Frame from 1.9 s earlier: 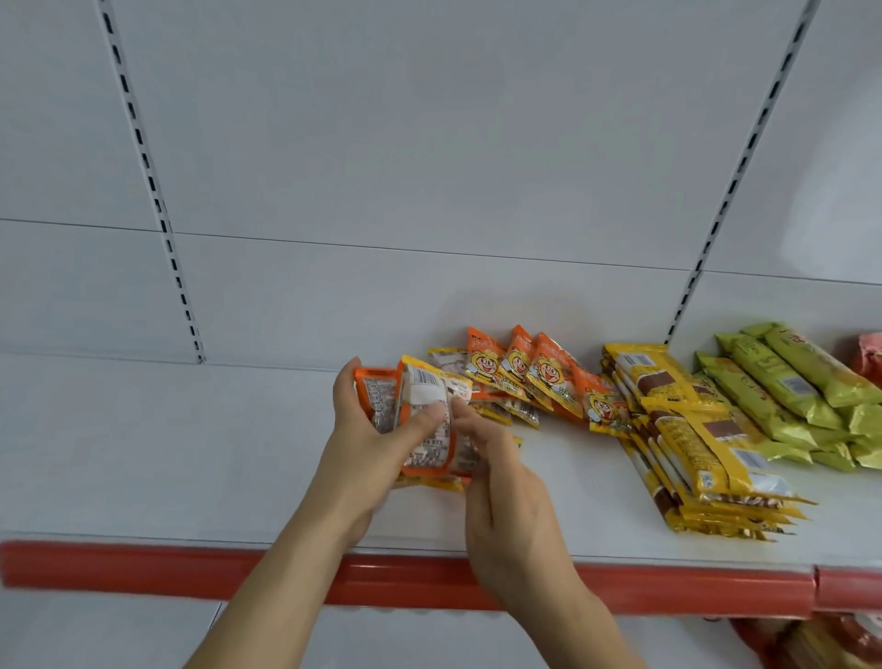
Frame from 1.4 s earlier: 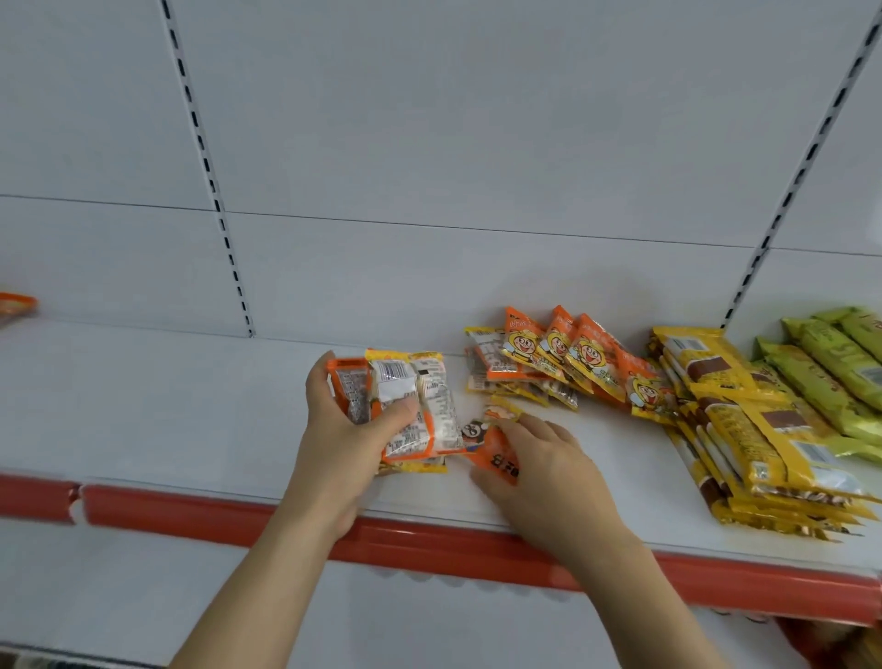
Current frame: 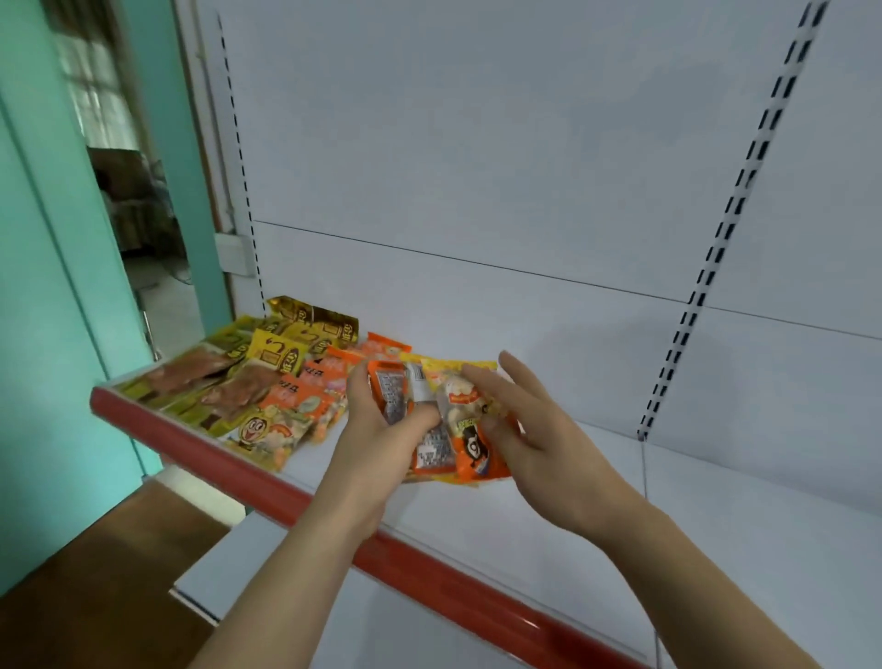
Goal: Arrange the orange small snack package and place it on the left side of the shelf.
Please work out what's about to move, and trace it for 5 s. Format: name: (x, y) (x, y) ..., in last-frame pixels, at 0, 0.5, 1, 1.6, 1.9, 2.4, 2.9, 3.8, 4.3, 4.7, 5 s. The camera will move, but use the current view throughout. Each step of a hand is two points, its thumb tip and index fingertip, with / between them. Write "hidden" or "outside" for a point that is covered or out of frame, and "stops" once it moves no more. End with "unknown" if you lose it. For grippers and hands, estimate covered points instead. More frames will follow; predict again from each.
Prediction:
stack of small orange snack packets: (418, 418) (330, 351) (323, 353) (312, 323) (309, 324) (333, 337) (337, 330) (343, 327) (344, 326) (337, 333) (346, 348)
small orange snack packet: (471, 419) (405, 370) (395, 350) (440, 357) (433, 374) (433, 374) hidden hidden hidden hidden hidden
small orange snack packet: hidden hidden hidden hidden hidden hidden (303, 294) (299, 312) (315, 315) (309, 305) (318, 310)
left hand: (444, 398)/(364, 340) (348, 322)/(326, 287) (344, 338)/(311, 288) (319, 306)/(306, 279) (313, 308)/(300, 283) (340, 320)/(327, 287) (352, 308)/(355, 298) (346, 294)/(347, 291) (364, 320)/(341, 293) (344, 306)/(344, 294) (365, 340)/(343, 305)
right hand: (483, 411)/(469, 352) (407, 355)/(373, 341) (384, 332)/(437, 340) (432, 347)/(472, 308) (425, 370)/(428, 360) (415, 370)/(441, 357) (388, 327)/(393, 338) (377, 346)/(384, 317) (381, 349)/(389, 365) (401, 336)/(417, 309) (408, 319)/(448, 317)

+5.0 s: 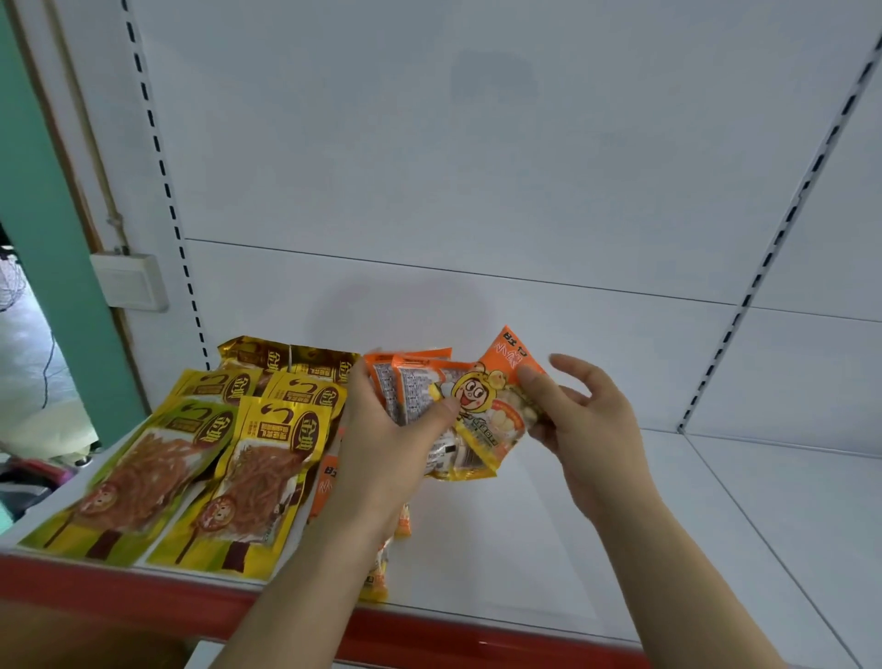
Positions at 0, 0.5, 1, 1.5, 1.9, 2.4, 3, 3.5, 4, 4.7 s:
stack of small orange snack packets: (425, 411) (371, 398) (383, 409) (397, 412) (389, 409) (411, 401) (380, 430) (372, 441) (396, 437) (428, 418)
small orange snack packet: (493, 397) (498, 417) (462, 439) (454, 440) stops
small orange snack packet: hidden hidden hidden hidden (464, 395) (456, 434) (489, 467) (445, 469) (448, 479) (448, 479)
small orange snack packet: hidden hidden hidden hidden hidden hidden hidden hidden (505, 412) (444, 462)
left hand: (456, 400)/(399, 354) (389, 379)/(329, 347) (401, 389)/(347, 350) (424, 393)/(369, 353) (398, 380)/(367, 343) (422, 378)/(412, 359) (360, 401)/(362, 384) (360, 415)/(363, 392) (380, 393)/(386, 371) (424, 387)/(422, 381)
right hand: (522, 368)/(545, 354) (525, 390)/(502, 372) (465, 433)/(472, 398) (478, 394)/(473, 383) (492, 398)/(503, 400) (463, 445)/(452, 408) (502, 458)/(505, 410) (470, 468)/(490, 419) (510, 424)/(520, 428) (441, 493)/(456, 409)

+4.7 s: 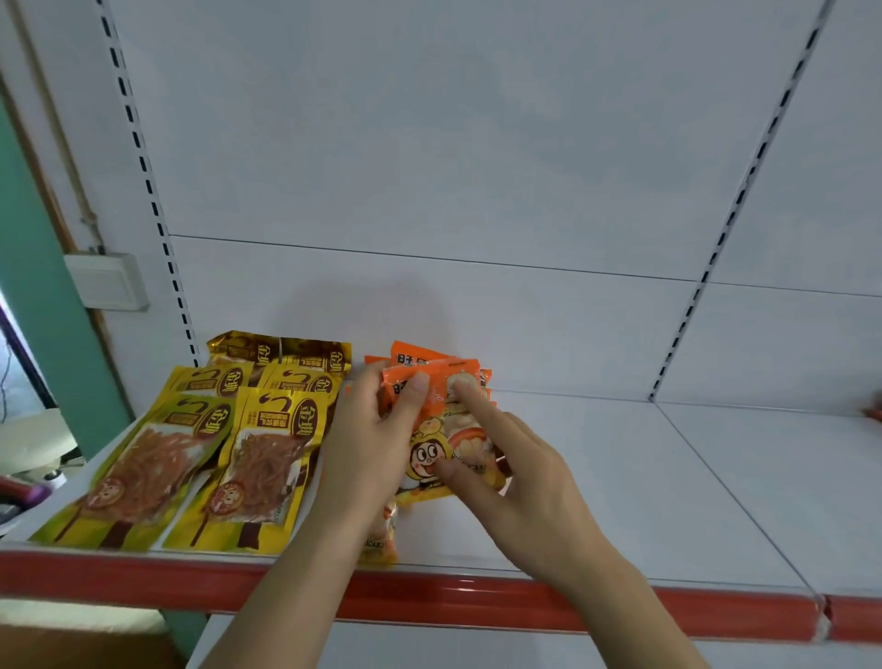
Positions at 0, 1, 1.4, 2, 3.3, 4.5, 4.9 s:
stack of small orange snack packets: (427, 393) (418, 415) (475, 454) (454, 506) stops
small orange snack packet: (445, 430) (463, 474) hidden hidden hidden hidden hidden
left hand: (422, 364)/(419, 360) (408, 400)/(388, 366) (437, 437)/(418, 364) (442, 482)/(412, 441) outside outside outside
right hand: (444, 459)/(454, 382) (487, 448)/(491, 393) (485, 464)/(490, 412) (465, 516)/(487, 470) outside outside outside

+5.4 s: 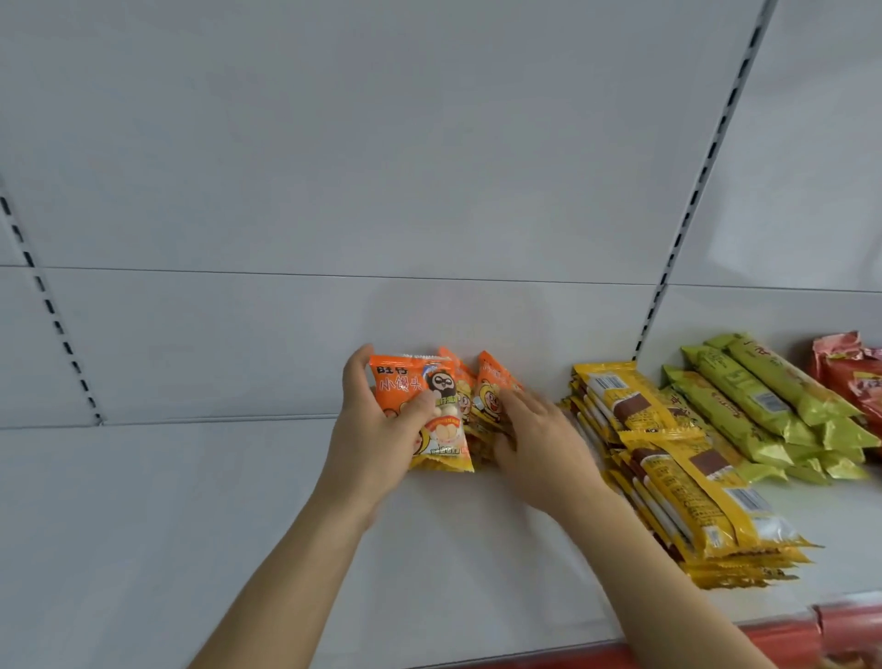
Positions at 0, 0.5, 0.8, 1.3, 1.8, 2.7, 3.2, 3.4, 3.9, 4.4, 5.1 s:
stack of small orange snack packets: (420, 412) (416, 409) (392, 400) (373, 412) (338, 411) outside outside outside outside outside outside
small orange snack packet: hidden hidden hidden hidden (425, 414) (56, 487) outside outside outside outside outside
small orange snack packet: hidden hidden (452, 399) (383, 384) hidden hidden hidden hidden hidden hidden hidden
small orange snack packet: (496, 389) (430, 384) hidden hidden hidden hidden hidden hidden hidden hidden hidden
left hand: (429, 382)/(376, 338) (403, 350)/(372, 333) (397, 375)/(354, 344) (380, 361)/(335, 341) (345, 381)/(304, 358) outside outside outside outside outside outside
right hand: (503, 432)/(500, 397) (461, 434)/(441, 400) (478, 421)/(472, 378) (435, 434)/(421, 393) (430, 454)/(424, 400) (38, 505)/(53, 464) outside outside outside outside outside

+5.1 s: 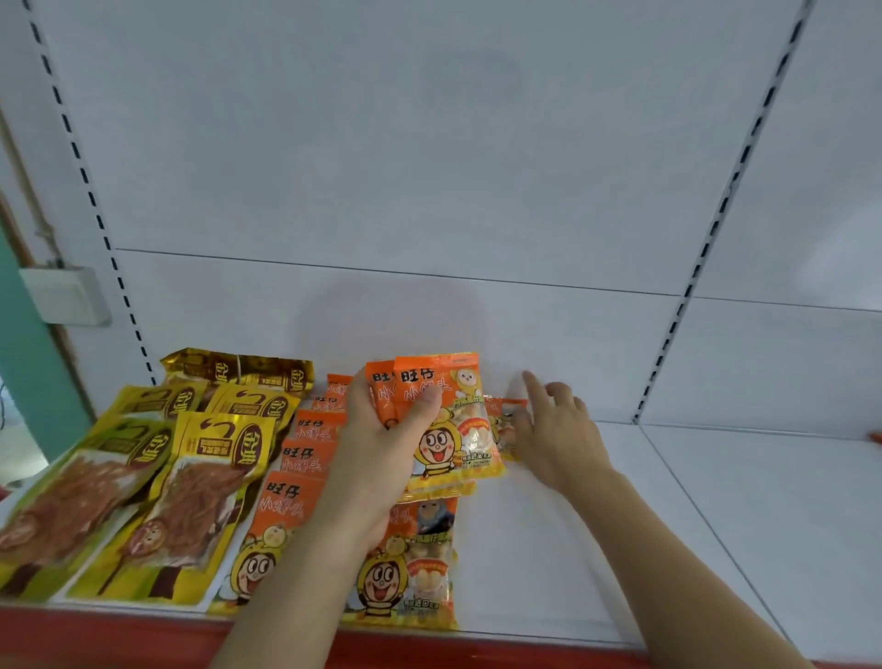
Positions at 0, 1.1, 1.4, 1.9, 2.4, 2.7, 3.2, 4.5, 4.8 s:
stack of small orange snack packets: (438, 423) (420, 407) (427, 410) (465, 433) (429, 424) (428, 428) (468, 452) (504, 543) (506, 562)
small orange snack packet: (509, 425) (496, 403) stops
small orange snack packet: hidden hidden hidden hidden (575, 425) (517, 478) (549, 522) stops
small orange snack packet: hidden hidden hidden hidden hidden hidden (491, 442) (501, 465) (501, 465)
left hand: (440, 382)/(409, 358) (419, 384)/(401, 361) (424, 385)/(404, 365) (478, 402)/(433, 360) (415, 405)/(384, 364) (412, 409)/(386, 370) (475, 426)/(443, 378) (461, 526)/(442, 478) (465, 550)/(436, 504)
right hand: (520, 405)/(527, 372) (502, 457)/(510, 430) (486, 451)/(500, 424) (509, 411)/(493, 416) (575, 413)/(572, 370) (500, 472)/(515, 443) (508, 434)/(524, 386) (523, 556)/(522, 508) (526, 583)/(523, 504)

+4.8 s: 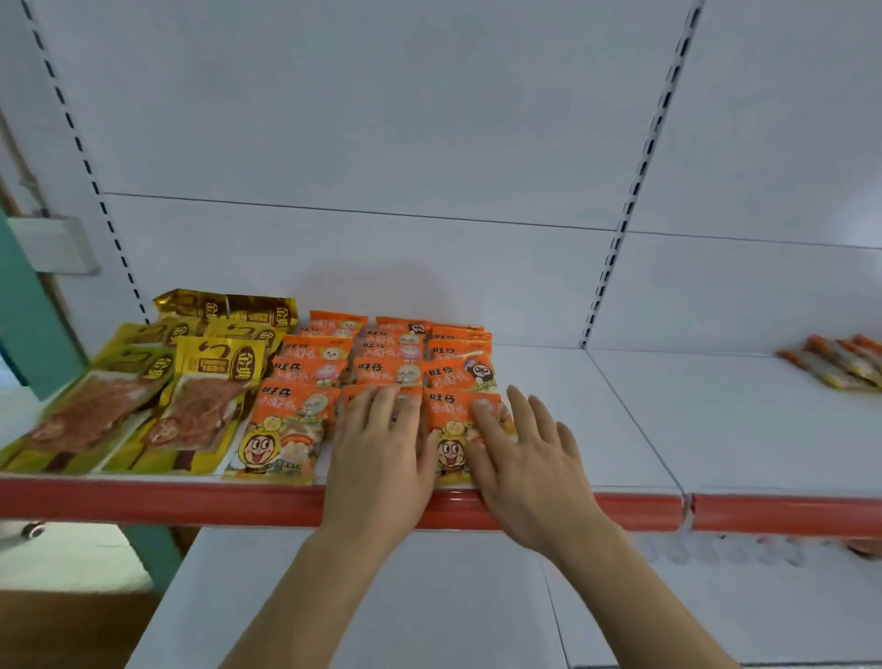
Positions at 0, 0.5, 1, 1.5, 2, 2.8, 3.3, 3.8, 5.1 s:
stack of small orange snack packets: hidden (812, 366) (812, 366) (812, 366) (836, 366) (785, 359) (771, 360) (780, 363) (730, 372)
small orange snack packet: hidden hidden hidden outside outside outside (850, 354) hidden hidden
small orange snack packet: hidden hidden hidden hidden hidden outside (877, 370) (879, 357) hidden
small orange snack packet: hidden hidden hidden hidden hidden hidden outside outside (833, 363)
left hand: (429, 430)/(406, 402) (599, 425)/(565, 387) outside/(861, 397) outside outside (868, 334)/(855, 328) (856, 330)/(828, 325) (865, 334)/(820, 328) (830, 342)/(768, 334)
right hand: (473, 440)/(477, 396) (657, 460)/(664, 416) outside outside outside outside outside/(871, 360) outside (862, 368)/(828, 355)

